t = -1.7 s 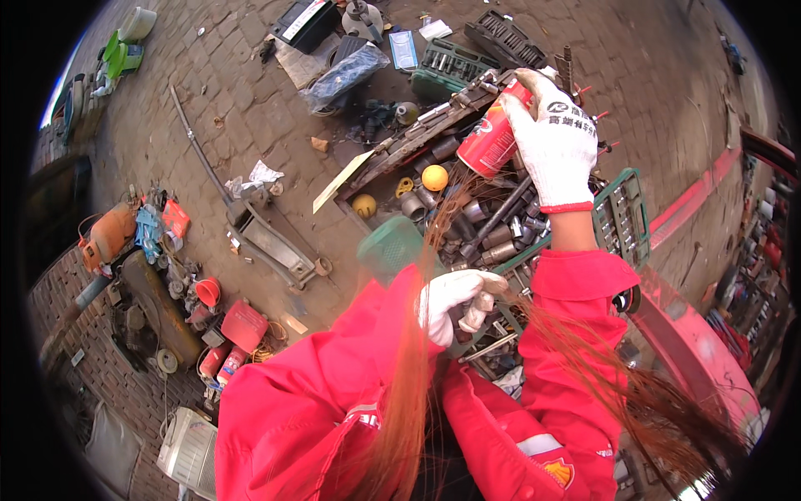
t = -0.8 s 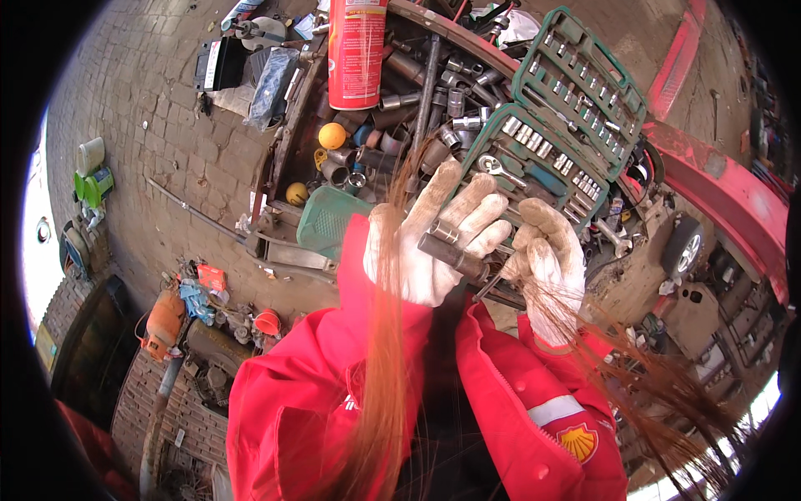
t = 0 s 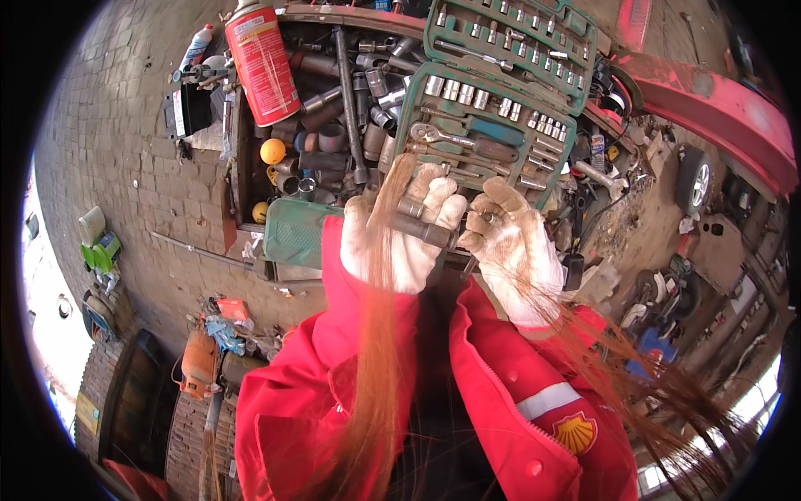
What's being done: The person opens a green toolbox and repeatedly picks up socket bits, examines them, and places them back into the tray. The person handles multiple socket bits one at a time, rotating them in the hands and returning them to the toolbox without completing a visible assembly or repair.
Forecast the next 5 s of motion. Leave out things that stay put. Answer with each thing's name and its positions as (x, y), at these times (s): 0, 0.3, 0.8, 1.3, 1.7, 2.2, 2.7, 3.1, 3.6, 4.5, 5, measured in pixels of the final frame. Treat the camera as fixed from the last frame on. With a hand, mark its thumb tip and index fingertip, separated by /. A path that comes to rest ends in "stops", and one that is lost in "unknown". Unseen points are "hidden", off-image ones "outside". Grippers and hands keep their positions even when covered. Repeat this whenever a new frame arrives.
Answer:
small chrome socket: hidden hidden (558, 55) (558, 55) (558, 55) (558, 55) (558, 55) (549, 54) hidden hidden (508, 233)
left hand: (345, 201)/(409, 158) (350, 208)/(408, 167) (432, 227)/(444, 202) (456, 228)/(465, 220) (465, 228)/(471, 222) (463, 212)/(468, 200) (453, 200)/(455, 191) (450, 192)/(457, 187) (479, 198)/(481, 195) (485, 207)/(485, 210) (487, 221)/(502, 227)
right hand: (533, 213)/(490, 184) (511, 229)/(487, 194) (492, 245)/(486, 212) (487, 260)/(496, 231) (483, 266)/(491, 237) (505, 214)/(506, 181) (583, 69)/(581, 56) (558, 58)/(557, 45) (512, 206)/(502, 185) (508, 229)/(507, 192) (508, 255)/(514, 213)

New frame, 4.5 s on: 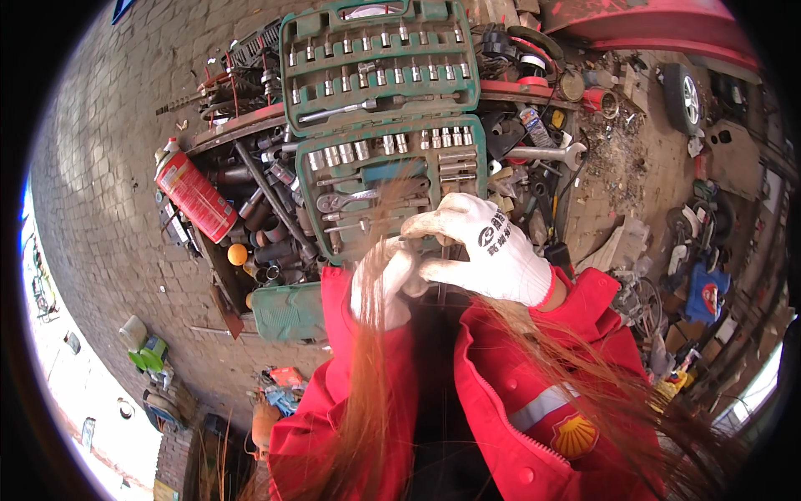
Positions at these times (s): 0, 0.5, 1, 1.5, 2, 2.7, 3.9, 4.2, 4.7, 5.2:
small chrome socket: hidden (428, 270) (427, 277) (425, 220) (423, 168) (417, 139) stops
short chrome bit socket: (368, 66) (368, 66) (368, 66) (368, 66) (368, 66) (368, 66) (368, 66) (368, 66) (365, 66) (386, 63)
left hand: (404, 250)/(415, 248) (401, 266)/(429, 262) (406, 274)/(443, 272) (399, 273)/(423, 257) (391, 253)/(408, 244) (389, 256)/(404, 241) (396, 291)/(418, 278) (390, 282)/(409, 277) (384, 278)/(404, 272) (393, 277)/(405, 269)
right hand: (431, 264)/(416, 229) (433, 291)/(420, 251) (428, 304)/(408, 264) (424, 290)/(409, 258) (426, 185)/(430, 155) (427, 155)/(426, 124) (414, 284)/(400, 260) (403, 211)/(392, 181) (371, 70)/(374, 55) (389, 75)/(382, 60)

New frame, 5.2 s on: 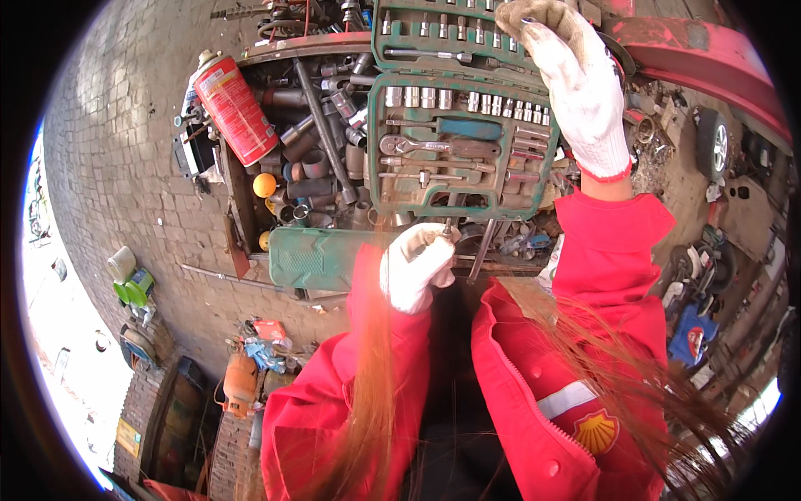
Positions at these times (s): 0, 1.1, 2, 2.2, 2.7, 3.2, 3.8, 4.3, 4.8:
bunch of long dark sockets: hidden hidden hidden hidden hidden (433, 288) (448, 266) (439, 271) (431, 275)
short chrome bit socket: (528, 21) hidden (483, 256) (488, 256) (498, 257) (496, 260) (493, 259) hidden hidden
left hand: (443, 239)/(452, 234) (468, 286)/(475, 283) (394, 250)/(412, 246) (400, 250)/(415, 237) (402, 240)/(415, 230) (397, 217)/(425, 208) (416, 215)/(433, 203) (451, 243)/(465, 246) (416, 225)/(431, 222)
right hand: (525, 33)/(512, 18) (472, 261)/(470, 258) (491, 228)/(486, 235) (491, 230)/(487, 233) (502, 232)/(495, 235) (500, 237)/(492, 232) (499, 236)/(490, 232) (457, 238)/(455, 233) (419, 22)/(438, 23)

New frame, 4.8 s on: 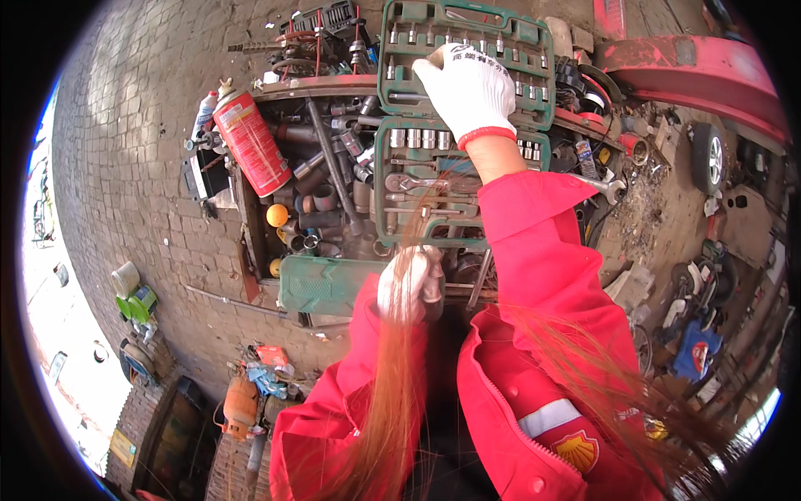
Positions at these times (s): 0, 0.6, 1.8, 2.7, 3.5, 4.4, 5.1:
right hand: (420, 66)/(437, 65) (424, 57)/(435, 60) (562, 86)/(545, 75) (528, 51)/(519, 34) (515, 56)/(504, 43) (502, 51)/(497, 40) (407, 26)/(429, 30)

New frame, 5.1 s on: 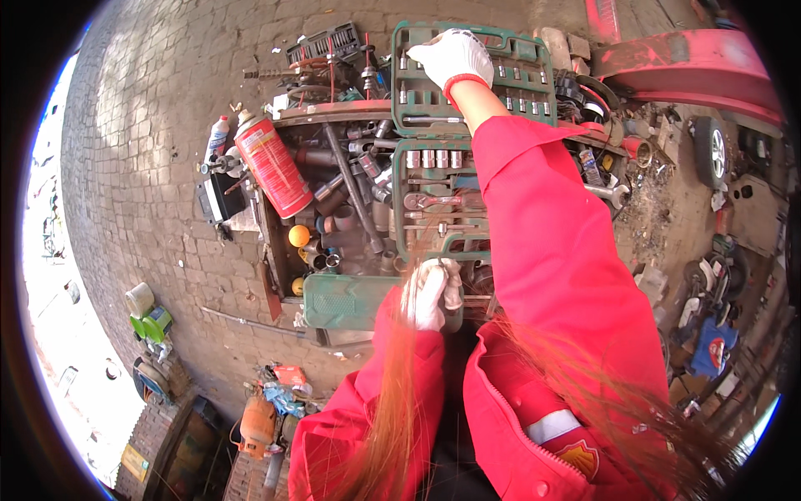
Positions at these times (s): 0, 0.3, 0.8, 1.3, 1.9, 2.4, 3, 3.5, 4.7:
chrome bit socket: hidden hidden hidden (425, 51) (440, 224) (447, 248) (456, 258) (463, 266) (446, 265)
left hand: (435, 269)/(450, 267) (434, 269)/(450, 267) (435, 267)/(450, 267) (437, 269)/(451, 267) (408, 257)/(429, 241) (425, 264)/(431, 243) (449, 271)/(458, 274) (451, 277)/(449, 257) (423, 264)/(445, 265)
right hand: (413, 50)/(433, 52) (412, 53)/(434, 53) (409, 52)/(431, 53) (428, 34)/(438, 47) (458, 199)/(444, 199) (469, 238)/(458, 233) (458, 280)/(468, 265) (475, 254)/(465, 268) (464, 255)/(461, 244)

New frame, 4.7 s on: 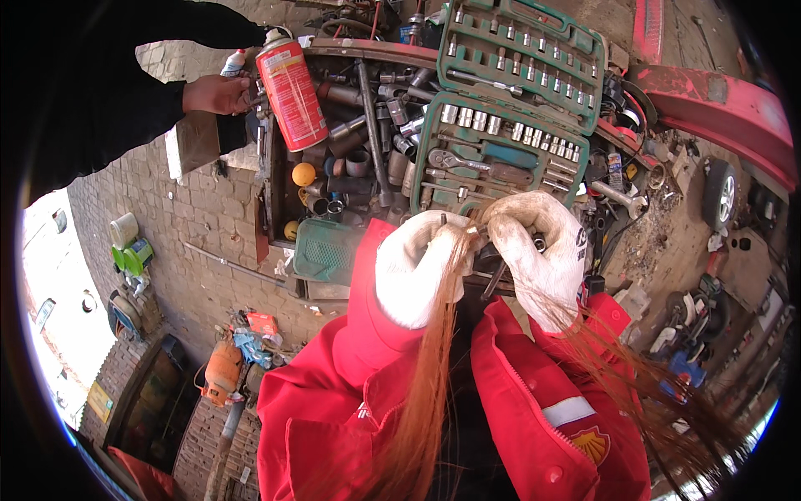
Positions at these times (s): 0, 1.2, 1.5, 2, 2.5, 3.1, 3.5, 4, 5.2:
chrome bit socket: (473, 230) (462, 221) (469, 221) (480, 130) (484, 65) (459, 55) hidden hidden hidden
left hand: (449, 224)/(466, 232) (433, 208)/(462, 238) (450, 217)/(477, 238) (444, 207)/(461, 240) (426, 207)/(449, 214) (425, 207)/(441, 216) stops
right hand: (493, 224)/(490, 212) (486, 208)/(476, 192) (487, 204)/(483, 192) (473, 214)/(470, 198) (496, 57)/(497, 61) (460, 64)/(470, 59) (467, 68)/(470, 60) (536, 53)/(522, 50) (461, 146)/(461, 119)

